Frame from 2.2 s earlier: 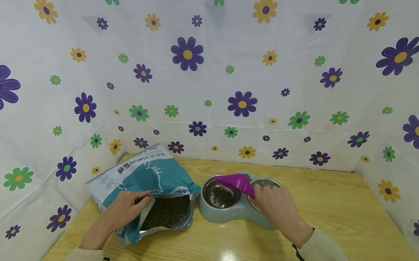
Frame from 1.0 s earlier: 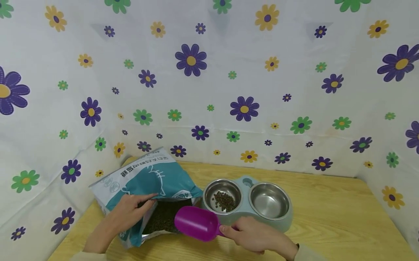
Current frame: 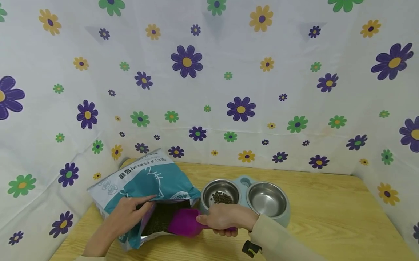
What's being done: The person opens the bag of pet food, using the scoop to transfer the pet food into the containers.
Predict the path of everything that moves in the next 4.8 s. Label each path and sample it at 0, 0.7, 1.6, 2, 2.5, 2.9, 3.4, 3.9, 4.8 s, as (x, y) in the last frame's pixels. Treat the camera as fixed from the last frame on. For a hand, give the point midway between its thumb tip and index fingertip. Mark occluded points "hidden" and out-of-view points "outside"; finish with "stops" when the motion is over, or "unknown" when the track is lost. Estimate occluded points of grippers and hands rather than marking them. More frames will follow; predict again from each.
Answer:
magenta plastic scoop: (189, 223) (188, 223) (189, 226) (193, 222) (210, 213) (227, 199) (235, 194) (235, 191) (237, 188)
right hand: (200, 220) (204, 226) (212, 232) (219, 231) (233, 224) (247, 210) (249, 205) (247, 201) (245, 198)

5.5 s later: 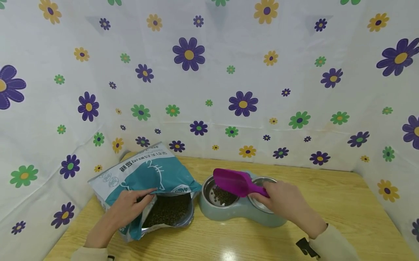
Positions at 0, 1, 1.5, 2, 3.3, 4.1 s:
magenta plastic scoop: (236, 183) (201, 215) (199, 216) (193, 217) (190, 219) (198, 213)
right hand: (250, 196) (221, 218) (216, 217) (205, 216) (211, 226) (224, 223)

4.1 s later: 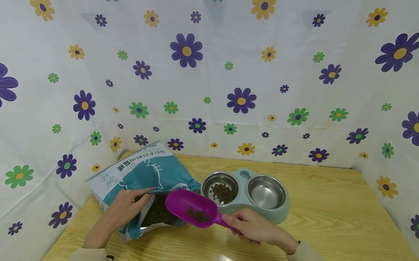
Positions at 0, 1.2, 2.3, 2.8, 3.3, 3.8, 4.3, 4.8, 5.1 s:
magenta plastic scoop: (196, 210) (235, 183) (235, 179) (237, 178) (228, 187) (213, 206) (202, 211) (194, 214) (188, 214)
right hand: (222, 220) (253, 194) (246, 189) (249, 188) (248, 196) (237, 207) (222, 214) (206, 215) (200, 215)

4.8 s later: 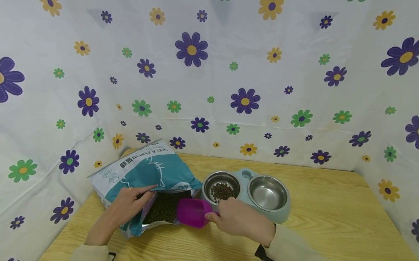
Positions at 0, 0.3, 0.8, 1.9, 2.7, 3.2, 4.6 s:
magenta plastic scoop: (196, 213) (190, 212) (183, 212) (187, 216) (192, 206) (220, 190) (237, 182)
right hand: (208, 214) (202, 214) (198, 216) (210, 224) (217, 219) (239, 206) (249, 192)

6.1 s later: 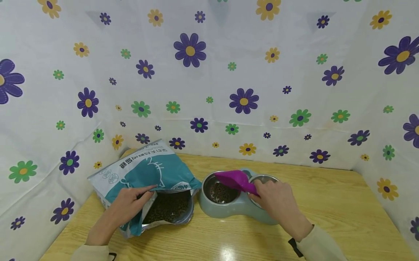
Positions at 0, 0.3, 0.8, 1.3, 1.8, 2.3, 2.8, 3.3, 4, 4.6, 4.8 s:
magenta plastic scoop: (238, 181) (236, 182) (230, 185) (207, 211) (199, 212) (188, 214) (179, 213) (185, 213) (198, 204) (238, 184) (241, 185)
right hand: (247, 192) (248, 193) (250, 199) (231, 218) (217, 218) (205, 215) (199, 217) (208, 220) (224, 214) (257, 197) (259, 194)

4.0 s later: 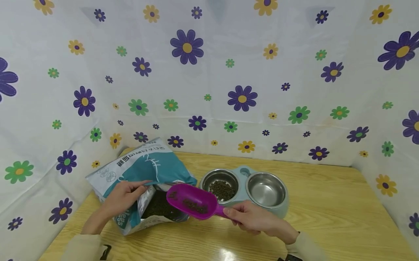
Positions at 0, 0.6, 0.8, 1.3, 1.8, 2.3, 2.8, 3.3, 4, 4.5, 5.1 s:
magenta plastic scoop: (196, 202) (237, 182) (239, 183) (236, 180) (236, 180) (237, 180) (238, 179) (239, 177) (217, 200) (193, 211) (184, 210)
right hand: (223, 213) (256, 195) (258, 192) (251, 188) (248, 189) (247, 191) (248, 190) (252, 190) (238, 215) (215, 219) (199, 211)

